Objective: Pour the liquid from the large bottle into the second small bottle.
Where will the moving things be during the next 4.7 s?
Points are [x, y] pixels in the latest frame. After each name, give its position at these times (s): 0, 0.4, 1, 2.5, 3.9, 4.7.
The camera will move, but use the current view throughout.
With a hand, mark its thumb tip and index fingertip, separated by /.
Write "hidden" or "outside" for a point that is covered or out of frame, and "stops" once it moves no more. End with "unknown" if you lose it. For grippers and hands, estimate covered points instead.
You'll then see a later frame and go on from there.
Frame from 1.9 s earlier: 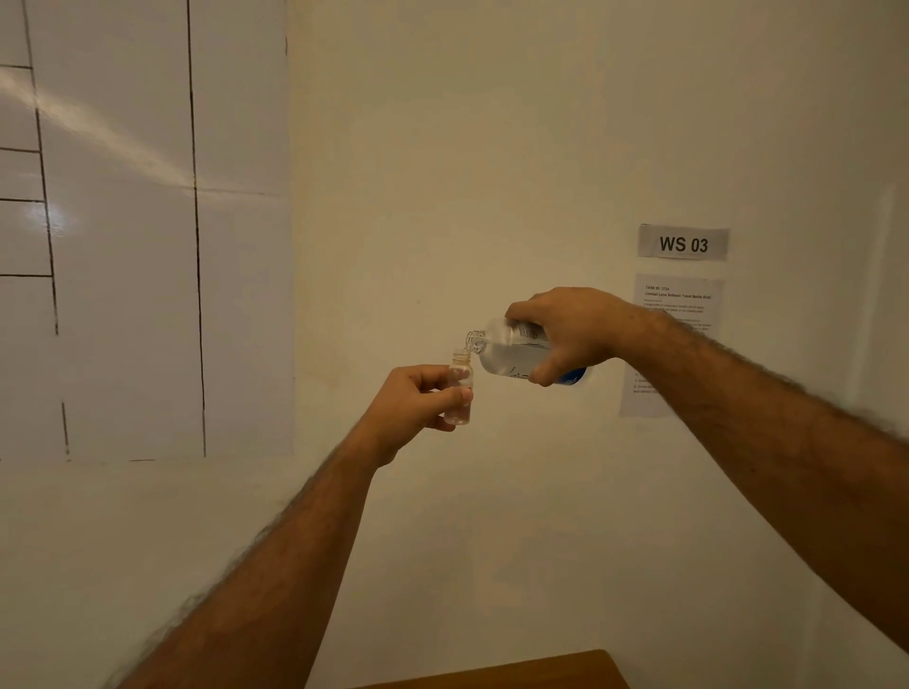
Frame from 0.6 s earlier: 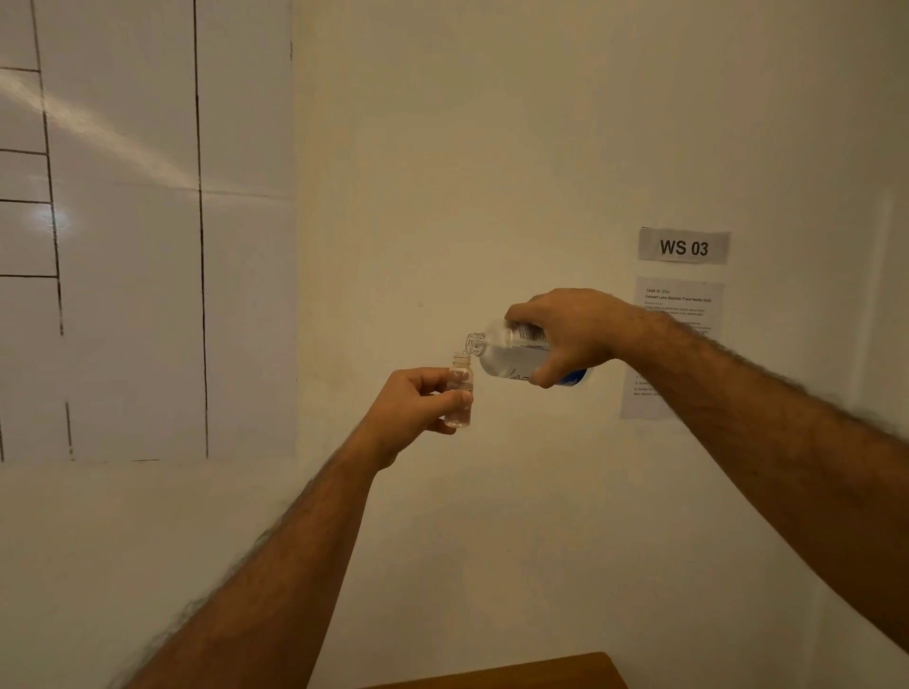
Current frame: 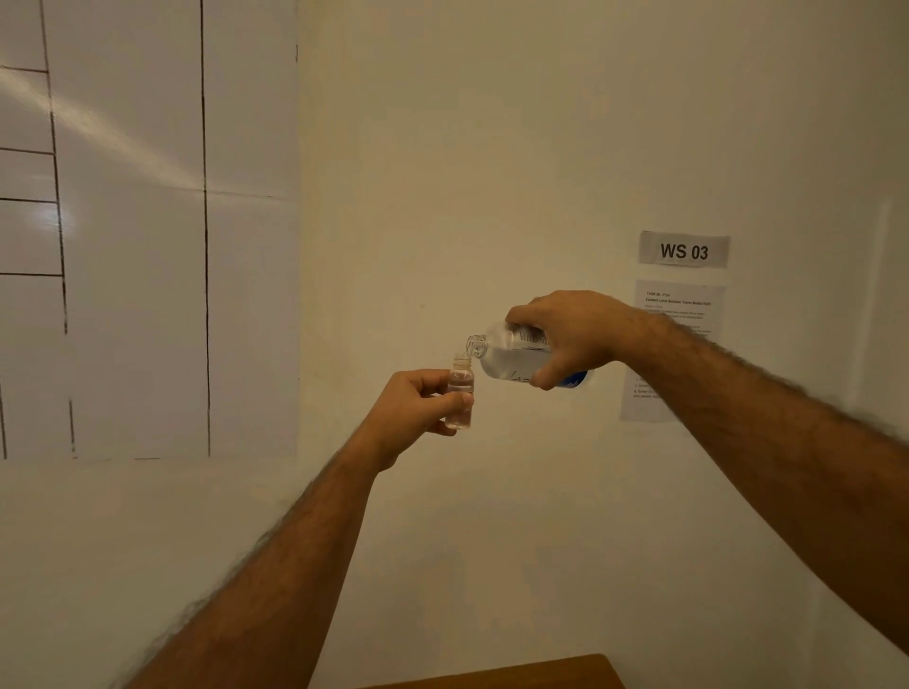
large clear bottle with blue label: [528, 355] [527, 356] [527, 369] [496, 521] outside outside
small clear bottle: [460, 392] [459, 392] [458, 398] [447, 519] outside outside
left hand: [467, 395]/[472, 376] [466, 396]/[471, 379] [465, 400]/[471, 387] [456, 528]/[460, 507] outside outside
right hand: [529, 381]/[511, 330] [529, 380]/[510, 329] [526, 395]/[517, 349] [482, 537]/[489, 492] outside outside

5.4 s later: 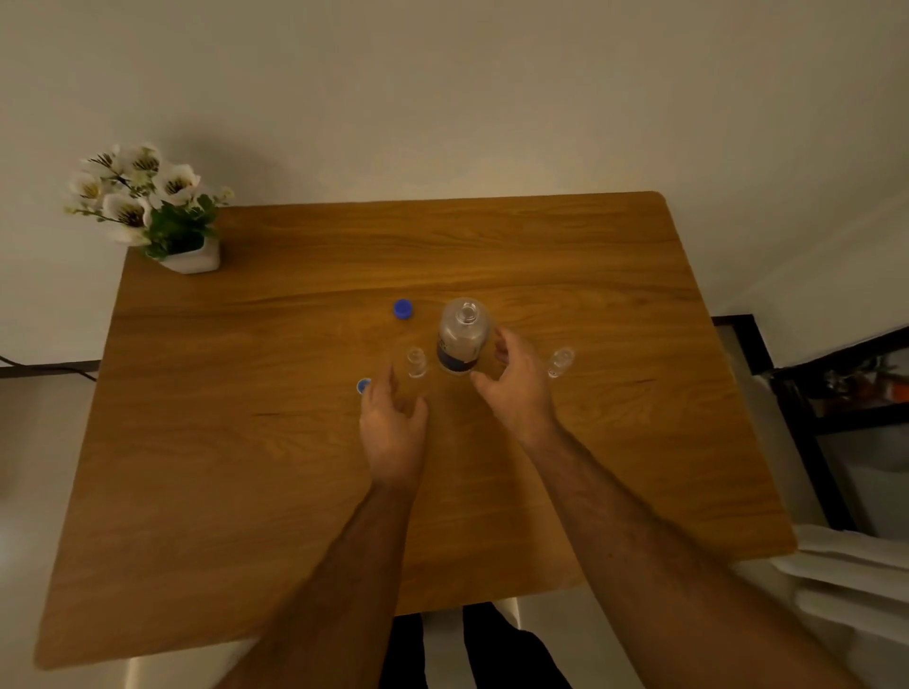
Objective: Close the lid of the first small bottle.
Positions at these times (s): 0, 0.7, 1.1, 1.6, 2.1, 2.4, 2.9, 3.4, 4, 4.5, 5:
small clear bottle: [561, 362] [561, 362] [561, 362] [564, 359] [642, 246] outside hidden hidden hidden hidden hidden
small light blue cap: [515, 369] [515, 369] [515, 369] [518, 370] [583, 270] outside hidden hidden hidden hidden hidden
left hand: [421, 395]/[386, 363] [515, 404]/[507, 373] [522, 386]/[508, 345] [523, 372]/[517, 347] [602, 265]/[584, 251] outside unknown
right hand: [470, 372]/[494, 330] [566, 393]/[570, 389] [547, 378]/[568, 350] [544, 367]/[553, 349] [608, 259]/[617, 250] outside unknown

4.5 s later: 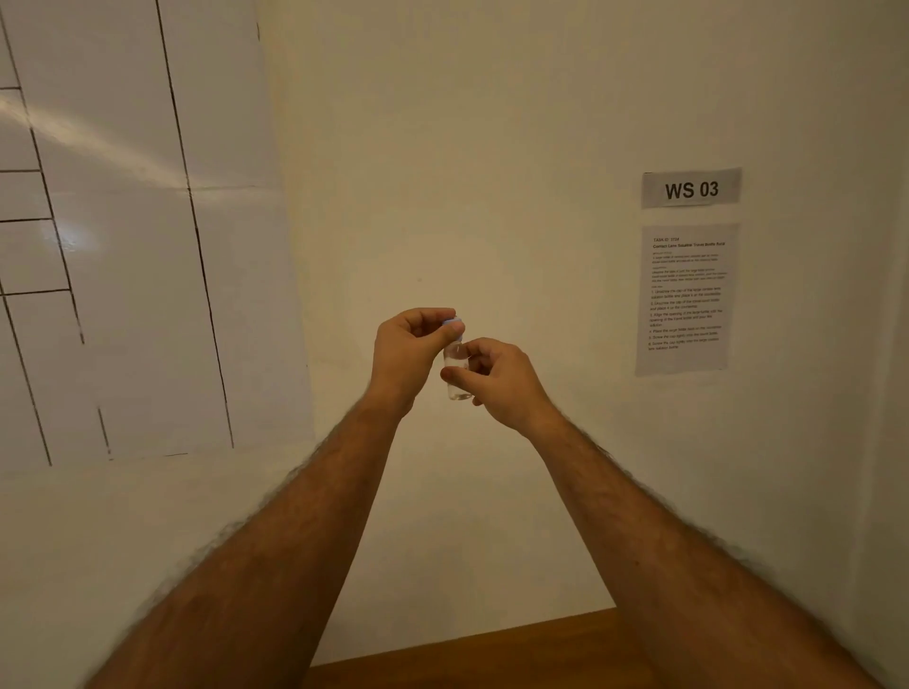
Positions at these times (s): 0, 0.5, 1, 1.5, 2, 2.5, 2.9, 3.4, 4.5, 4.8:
small clear bottle: [457, 369] [457, 373] [457, 375] [457, 378] [458, 378] [459, 382] [462, 388] [479, 420] outside outside
small light blue cap: [453, 327] [454, 332] [453, 337] [453, 341] [455, 342] [453, 343] [458, 350] [480, 394] outside outside
left hand: [459, 323]/[454, 312] [458, 329]/[453, 317] [460, 321]/[460, 315] [450, 315]/[464, 312] [442, 330]/[445, 304] [472, 340]/[451, 320] [472, 349]/[458, 340] [483, 379]/[478, 375] outside outside
right hand: [445, 366]/[453, 351] [448, 366]/[452, 356] [447, 368]/[449, 354] [446, 372]/[449, 358] [448, 373]/[450, 359] [449, 377]/[452, 363] [453, 383]/[454, 372] [468, 420]/[475, 406] outside outside

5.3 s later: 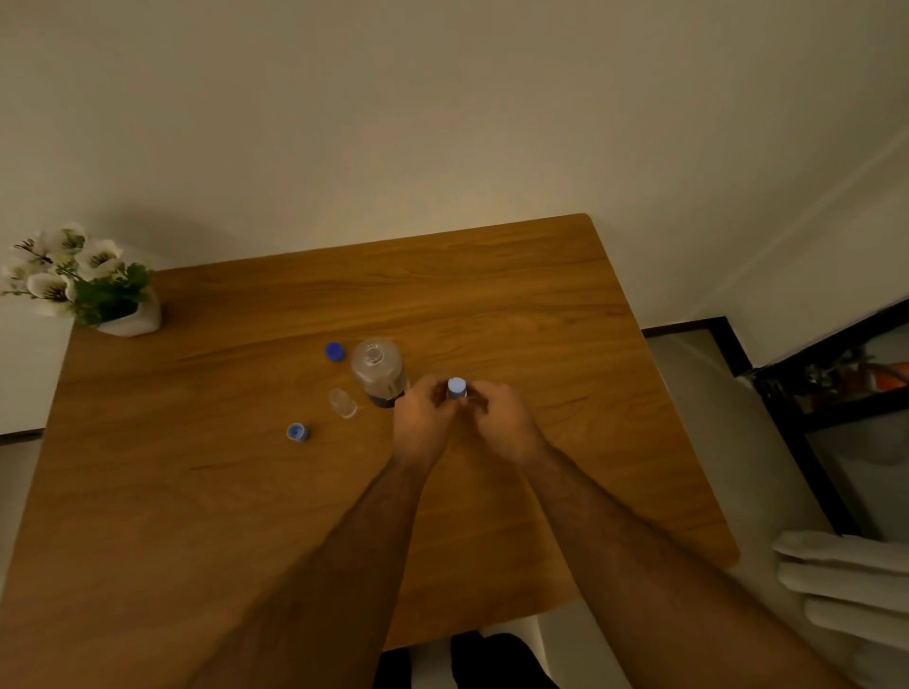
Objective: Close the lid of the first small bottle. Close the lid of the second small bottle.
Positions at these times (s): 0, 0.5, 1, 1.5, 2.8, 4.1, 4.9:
small clear bottle: [342, 403] [342, 403] [342, 403] [341, 405] [230, 155] hidden hidden
small light blue cap: [297, 432] [297, 432] [297, 432] [297, 434] [136, 43] hidden hidden
left hand: [464, 397]/[455, 380] [461, 408]/[435, 382] [356, 433]/[354, 425] [311, 441]/[293, 402] [111, 4]/[156, 36] unknown
right hand: [472, 399]/[459, 385] [479, 406]/[470, 395] [404, 457]/[403, 448] [329, 420]/[357, 386] [207, 168]/[231, 178] unknown

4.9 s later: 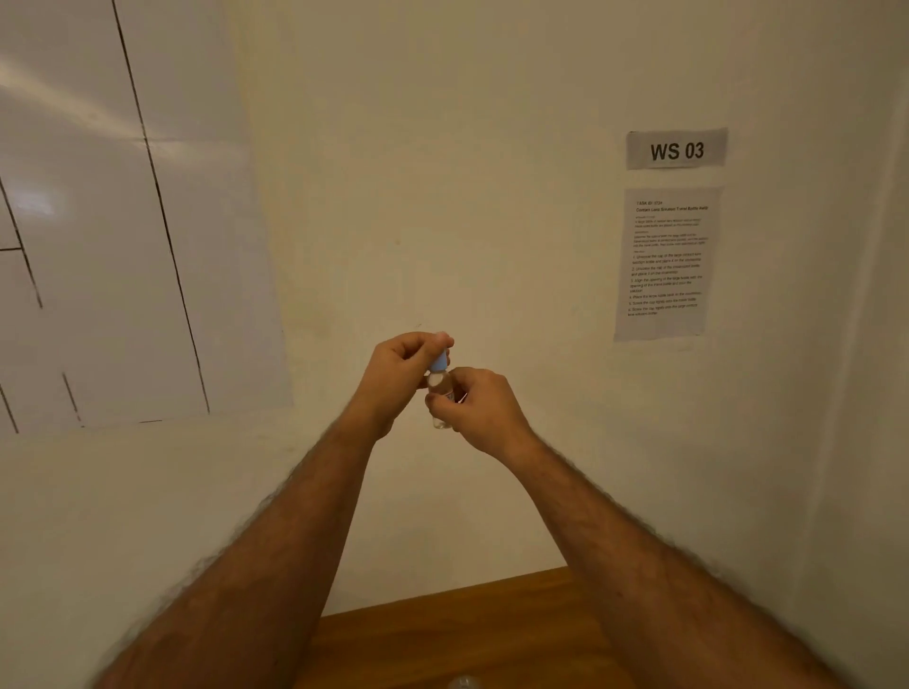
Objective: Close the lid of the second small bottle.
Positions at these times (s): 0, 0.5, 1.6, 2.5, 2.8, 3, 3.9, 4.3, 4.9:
small clear bottle: [440, 396] [440, 398] [443, 401] [444, 386] [445, 386] [442, 387] [421, 463] [401, 599] outside
small light blue cap: [439, 361] [437, 363] [436, 364] [437, 349] [440, 351] [438, 354] [418, 432] [398, 568] outside
left hand: [439, 334]/[453, 340] [420, 339]/[451, 337] [449, 358]/[437, 337] [450, 347]/[442, 337] [445, 344]/[450, 338] [440, 345]/[447, 342] [425, 436]/[425, 422] [407, 574]/[403, 555] outside
right hand: [431, 394]/[434, 399] [430, 396]/[433, 397] [431, 399]/[437, 402] [422, 410]/[438, 398] [422, 406]/[439, 396] [420, 409]/[435, 401] [399, 487]/[414, 471] [414, 596]/[424, 558] outside/[478, 671]

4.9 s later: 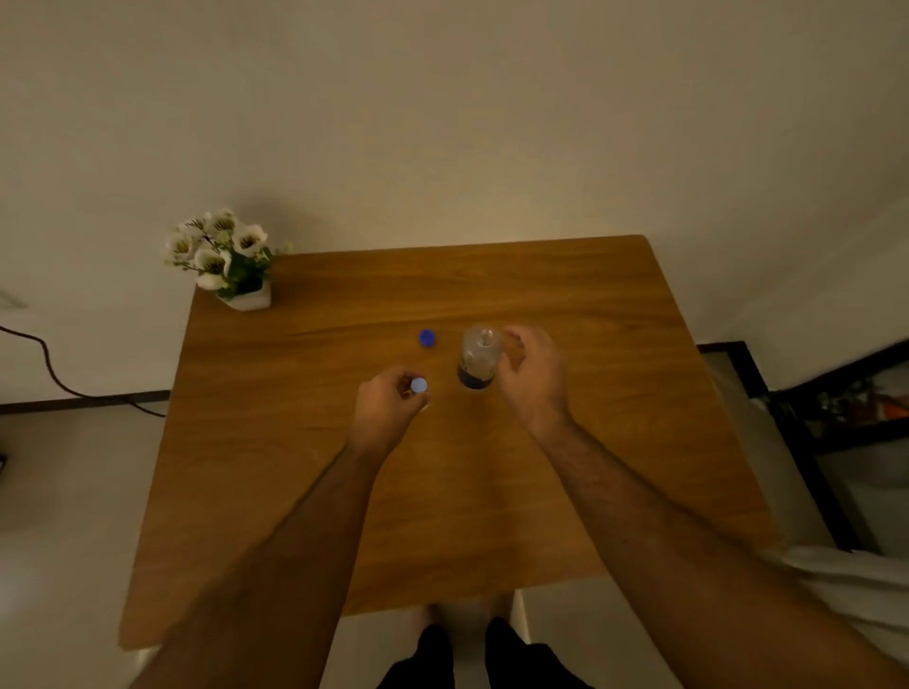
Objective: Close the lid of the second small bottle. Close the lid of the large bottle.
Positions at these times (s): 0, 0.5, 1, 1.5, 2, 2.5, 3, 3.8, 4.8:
large clear bottle with blue label: [479, 358] [479, 358] [484, 352] [484, 346] [489, 336] [557, 206] outside hidden hidden
small clear bottle: [420, 396] [452, 411] [451, 412] [451, 412] [451, 412] [451, 412] hidden hidden hidden
small light blue cap: [419, 385] [453, 397] [453, 400] [453, 400] [453, 400] [453, 400] hidden hidden hidden
dark blue cap: [426, 338] [426, 338] [426, 338] [427, 338] [436, 334] [477, 154] hidden hidden hidden
left hand: [429, 396]/[421, 378] [463, 402]/[453, 386] [447, 365]/[432, 361] [438, 351]/[422, 320] [442, 339]/[434, 326] [487, 144]/[477, 149] unknown
right hand: [502, 353]/[506, 330] [500, 406]/[504, 383] [469, 387]/[496, 347] [458, 380]/[489, 337] [461, 369]/[487, 328] [499, 238]/[537, 182] outside unknown

